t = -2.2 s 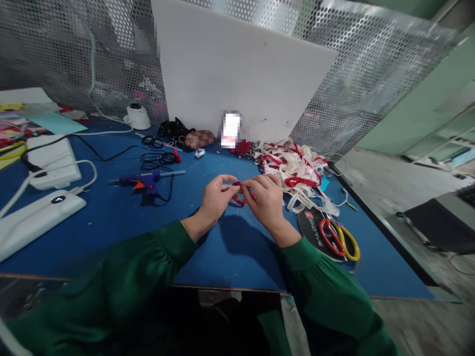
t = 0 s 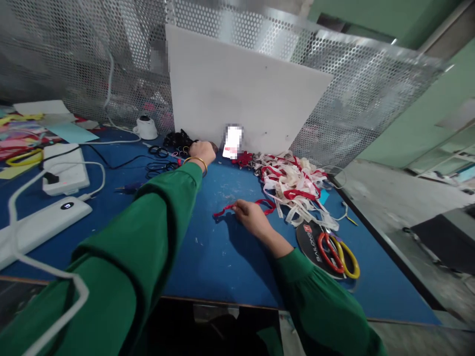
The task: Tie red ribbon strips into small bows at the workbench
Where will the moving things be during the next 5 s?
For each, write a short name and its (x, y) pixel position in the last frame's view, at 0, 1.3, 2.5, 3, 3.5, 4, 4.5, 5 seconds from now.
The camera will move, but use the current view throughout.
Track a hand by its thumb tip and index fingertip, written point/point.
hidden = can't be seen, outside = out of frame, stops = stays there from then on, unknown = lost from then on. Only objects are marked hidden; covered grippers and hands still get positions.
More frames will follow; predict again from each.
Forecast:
red ribbon strip: (236, 207) (234, 203) (244, 194) (268, 189) (237, 203) (234, 200) (230, 192) (228, 193)
right hand: (235, 208)/(235, 214) (238, 203)/(235, 205) (258, 192)/(252, 183) (275, 186)/(267, 182) (248, 198)/(238, 196) (240, 200)/(233, 199) (235, 202)/(239, 203) (239, 206)/(235, 208)

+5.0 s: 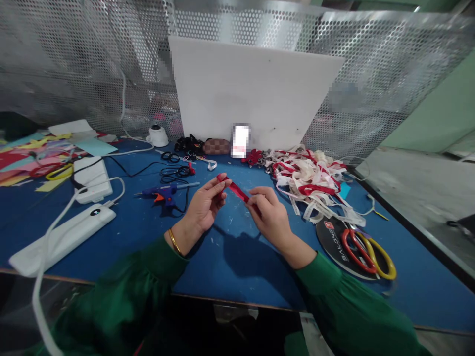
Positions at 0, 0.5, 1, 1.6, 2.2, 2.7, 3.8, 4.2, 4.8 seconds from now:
red ribbon strip: (239, 192) (235, 197) (247, 206) (249, 213) (254, 210) (247, 196) (235, 197) (241, 199) (243, 198)
left hand: (227, 184)/(225, 176) (239, 194)/(237, 185) (247, 209)/(254, 200) (249, 213)/(258, 209) (255, 219)/(258, 217) (244, 203)/(251, 194) (237, 188)/(236, 179) (241, 196)/(239, 185) (245, 204)/(247, 192)
right hand: (251, 205)/(248, 206) (241, 216)/(239, 217) (250, 204)/(252, 207) (253, 202)/(256, 205) (253, 199)/(257, 201) (258, 198)/(257, 189) (238, 214)/(231, 217) (243, 205)/(235, 208) (256, 194)/(253, 200)

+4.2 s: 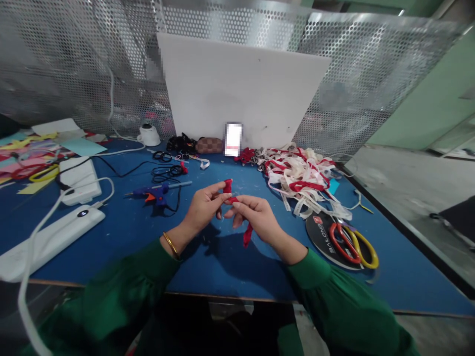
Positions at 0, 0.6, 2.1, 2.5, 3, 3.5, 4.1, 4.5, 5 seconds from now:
red ribbon strip: (232, 197) (234, 196) (234, 197) (236, 198) (237, 196) (243, 204) (244, 213) (239, 207) (236, 205)
left hand: (232, 195)/(230, 184) (236, 202)/(238, 190) (236, 207)/(243, 202) (240, 205)/(240, 189) (240, 204)/(243, 188) (243, 210)/(248, 194) (242, 207)/(245, 188) (238, 200)/(249, 202) (238, 203)/(242, 188)
right hand: (233, 203)/(226, 206) (245, 192)/(243, 198) (236, 211)/(231, 205) (248, 194)/(246, 198) (242, 199)/(243, 182) (249, 203)/(238, 188) (246, 199)/(238, 190) (244, 199)/(238, 197) (237, 200)/(235, 199)

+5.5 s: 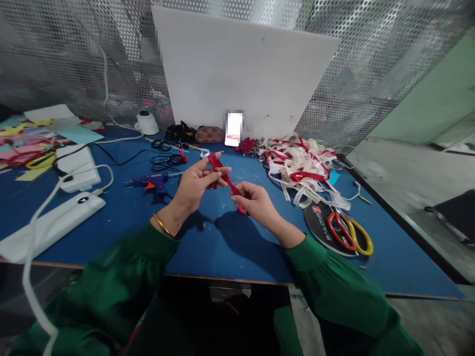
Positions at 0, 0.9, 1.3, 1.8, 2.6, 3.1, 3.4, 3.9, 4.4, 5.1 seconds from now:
red ribbon strip: (225, 178) (231, 183) (236, 185) (242, 188) (241, 192) (242, 189) (236, 189) (228, 178) (226, 177) (235, 186)
left hand: (224, 174)/(222, 155) (229, 182)/(229, 164) (234, 194)/(242, 175) (241, 209)/(252, 198) (239, 202)/(251, 193) (242, 201)/(250, 192) (236, 194)/(246, 182) (231, 180)/(236, 166) (230, 179)/(230, 162) (235, 195)/(241, 179)
right hand: (231, 197)/(234, 197) (239, 189)/(234, 190) (246, 183)/(241, 188) (253, 179)/(243, 176) (241, 187)/(241, 186) (266, 164)/(253, 173) (249, 183)/(247, 169) (234, 191)/(234, 196) (232, 194)/(228, 199) (239, 186)/(237, 194)

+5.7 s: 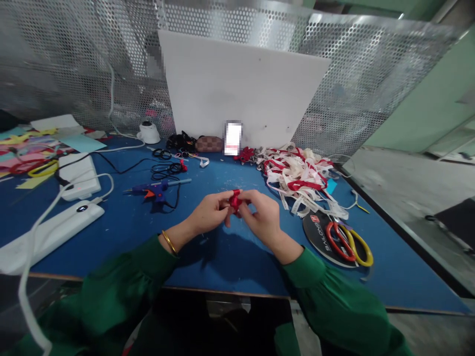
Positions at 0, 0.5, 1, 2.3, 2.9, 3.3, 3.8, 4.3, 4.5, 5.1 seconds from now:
red ribbon strip: (235, 201) (232, 198) (240, 202) (233, 192) (235, 194) (235, 193) (240, 197) (242, 195) (238, 194) (233, 192)
left hand: (236, 211)/(246, 197) (230, 213)/(244, 202) (237, 216)/(249, 209) (235, 203)/(243, 184) (239, 204)/(242, 187) (234, 208)/(245, 192) (237, 210)/(248, 202) (245, 210)/(251, 196) (242, 207)/(247, 187) (237, 202)/(243, 183)
right hand: (242, 201)/(237, 202) (229, 210)/(232, 206) (241, 203)/(247, 182) (239, 197)/(236, 193) (242, 196)/(240, 202) (235, 204)/(230, 204) (241, 202)/(248, 195) (238, 203)/(235, 193) (240, 196)/(238, 196) (238, 201)/(236, 200)

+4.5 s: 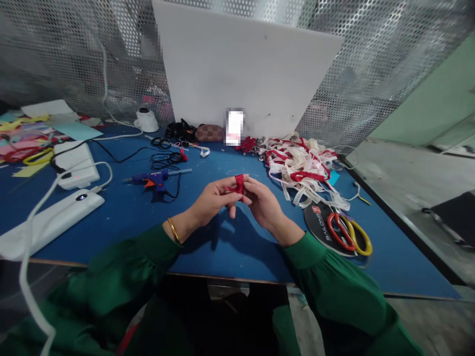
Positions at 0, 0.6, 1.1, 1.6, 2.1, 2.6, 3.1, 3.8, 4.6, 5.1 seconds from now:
red ribbon strip: (240, 184) (235, 182) (232, 177) (236, 184) (237, 187) (235, 188) (239, 187) (234, 185) (236, 184) (235, 194)
left hand: (244, 197)/(249, 177) (239, 192)/(245, 173) (236, 188)/(240, 170) (240, 192)/(243, 179) (239, 190)/(244, 183) (224, 172)/(248, 189) (236, 183)/(239, 192) (232, 182)/(237, 182) (234, 183)/(235, 183) (233, 180)/(231, 194)
right hand: (242, 186)/(239, 186) (240, 191)/(238, 190) (241, 184)/(241, 192) (254, 173)/(256, 187) (250, 176)/(253, 189) (231, 201)/(232, 204) (243, 183)/(250, 189) stops

